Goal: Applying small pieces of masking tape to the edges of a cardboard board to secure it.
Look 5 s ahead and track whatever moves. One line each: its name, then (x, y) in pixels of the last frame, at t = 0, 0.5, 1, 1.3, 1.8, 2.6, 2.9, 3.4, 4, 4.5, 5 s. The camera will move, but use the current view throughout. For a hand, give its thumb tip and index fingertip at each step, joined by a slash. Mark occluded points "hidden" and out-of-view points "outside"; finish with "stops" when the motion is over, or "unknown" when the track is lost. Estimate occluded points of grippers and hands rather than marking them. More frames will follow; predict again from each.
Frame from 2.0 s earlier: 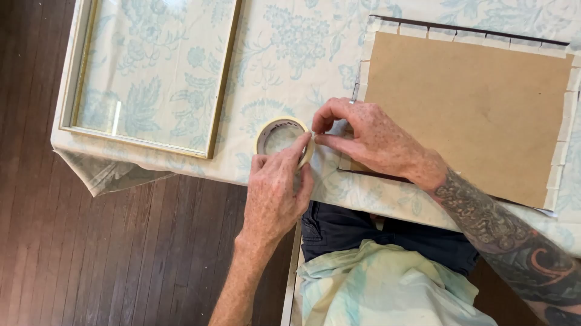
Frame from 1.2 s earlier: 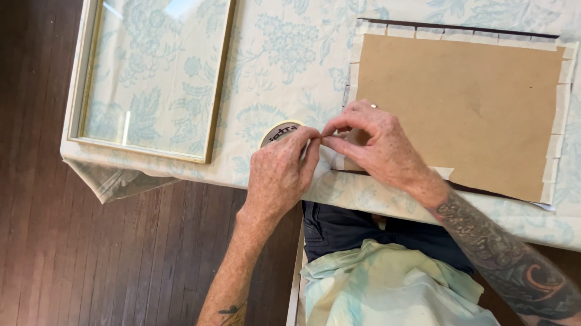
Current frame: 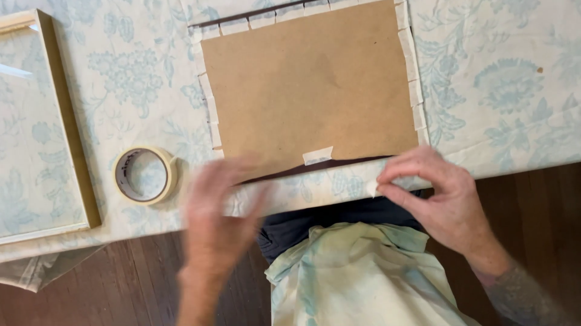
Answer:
small piece of masking tape: (374, 189) (354, 175) (349, 160) (347, 162) stops
left hand: (271, 186)/(261, 165) (349, 180)/(348, 171) (345, 159)/(342, 161) (347, 158)/(339, 159) (330, 155)/(331, 155) (329, 154)/(330, 156) (332, 155)/(331, 156) (333, 156)/(331, 156) (337, 162)/(332, 159) (328, 161)/(332, 151) (318, 168)/(333, 154)
right hand: (379, 191)/(381, 182) (360, 187)/(353, 160) (353, 158)/(354, 153) (351, 166)/(354, 144) (349, 162)/(356, 143) (348, 163)/(354, 144) (347, 164)/(353, 144) (348, 163)/(354, 146) (341, 167)/(355, 148) (345, 165)/(353, 151) (363, 161)/(352, 154)

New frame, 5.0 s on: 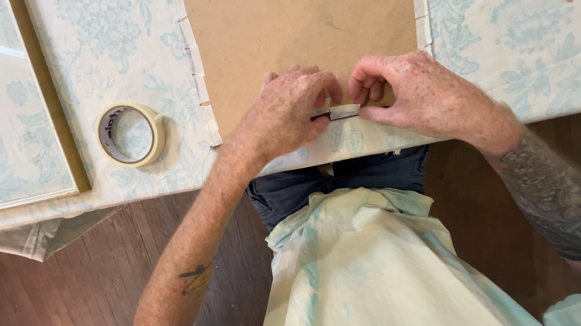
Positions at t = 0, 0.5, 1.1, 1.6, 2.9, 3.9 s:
left hand: (317, 121)/(333, 104) (334, 122)/(332, 111) (333, 109)/(333, 114) (332, 102)/(336, 108) (320, 103)/(333, 104) (328, 105)/(336, 102)
right hand: (366, 109)/(355, 101) (348, 115)/(351, 106) (350, 115)/(356, 110) (347, 116)/(357, 106) (356, 117)/(360, 108) (347, 116)/(361, 108)

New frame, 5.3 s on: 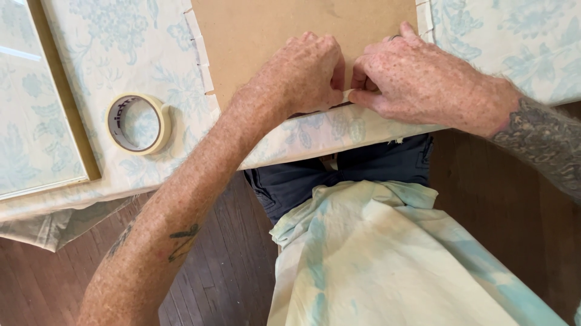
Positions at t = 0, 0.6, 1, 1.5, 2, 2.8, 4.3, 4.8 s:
left hand: (330, 92)/(336, 96) (337, 100)/(330, 97) (324, 88)/(322, 87) (327, 94)/(329, 101) (335, 98)/(337, 86) (338, 100)/(321, 67) (369, 145)/(335, 94) (372, 152)/(336, 96)
right hand: (352, 95)/(367, 94) (351, 98)/(366, 96) (352, 95)/(368, 96) (350, 93)/(376, 98) (355, 93)/(382, 96) (363, 97)/(378, 76) (382, 115)/(360, 84) (393, 109)/(369, 78)

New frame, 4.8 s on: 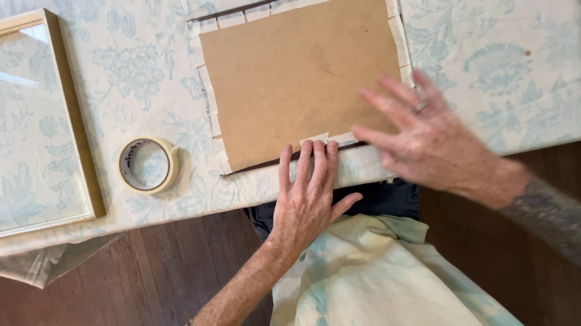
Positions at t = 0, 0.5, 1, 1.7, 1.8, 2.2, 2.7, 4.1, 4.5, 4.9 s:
masking tape roll: (147, 165) (147, 165) (147, 165) (147, 165) (147, 162) (157, 168) (158, 184) (142, 160) (156, 162) (156, 162)
small piece of masking tape: hidden hidden hidden hidden hidden hidden hidden hidden (384, 181) (396, 164)
left hand: (364, 192)/(330, 143) (352, 185)/(326, 146) (345, 183)/(321, 152) (207, 190)/(180, 167) (171, 193)/(155, 169) (173, 187)/(156, 166) (185, 185)/(168, 156) (176, 152)/(167, 140) (203, 152)/(168, 128) (397, 182)/(379, 154)
right hand: (381, 154)/(359, 127) (372, 151)/(353, 130) (351, 149)/(329, 134) (348, 146)/(332, 141) (353, 112)/(325, 108) (199, 182)/(172, 134) (187, 170)/(180, 155) (266, 237)/(261, 231) (392, 189)/(393, 181) (396, 167)/(398, 161)

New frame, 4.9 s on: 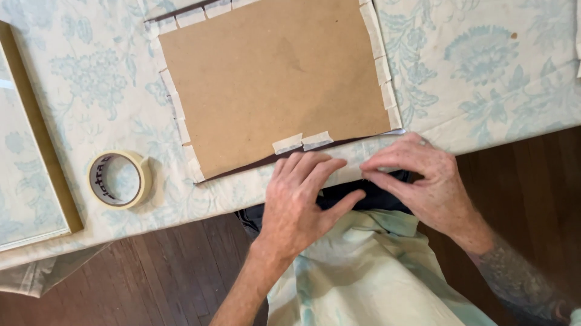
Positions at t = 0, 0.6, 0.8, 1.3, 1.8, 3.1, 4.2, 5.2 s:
small piece of masking tape: (362, 172) (347, 143) (344, 143) (343, 141) stops
left hand: (363, 191)/(343, 163) (339, 143)/(344, 128) (340, 137)/(339, 126) (332, 138)/(335, 122) (330, 139)/(335, 122) (333, 144)/(340, 126) (331, 148)/(333, 107) (319, 154)/(335, 123)
right hand: (362, 175)/(363, 169) (353, 145)/(358, 129) (350, 141)/(353, 127) (344, 141)/(352, 127) (344, 141)/(350, 127) (346, 140)/(349, 128) (352, 153)/(350, 143) (360, 143)/(362, 130)

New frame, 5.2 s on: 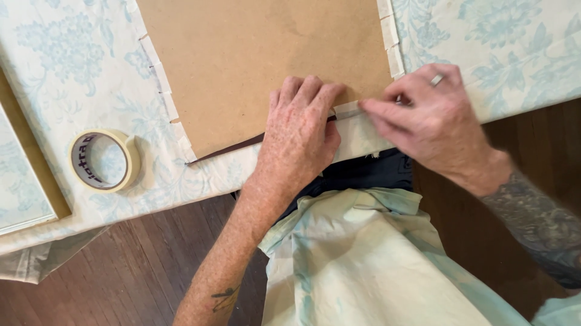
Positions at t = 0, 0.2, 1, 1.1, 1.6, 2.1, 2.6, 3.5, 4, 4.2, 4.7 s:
left hand: (324, 128)/(342, 92) (335, 125)/(339, 102) (339, 113)/(338, 107) (338, 107)/(336, 111) (339, 107)/(331, 106) (324, 102)/(333, 107) (338, 103)/(336, 102) (349, 103)/(336, 93) (351, 104)/(336, 85) (349, 108)/(337, 80) (366, 97)/(346, 73)
right hand: (368, 115)/(371, 100) (364, 121)/(362, 89) (361, 117)/(358, 100) (361, 116)/(363, 107) (357, 118)/(369, 97) (356, 114)/(369, 94) (355, 111)/(372, 98) (353, 108)/(374, 97) (352, 108)/(372, 100) (352, 105)/(376, 98) (353, 107)/(362, 77)

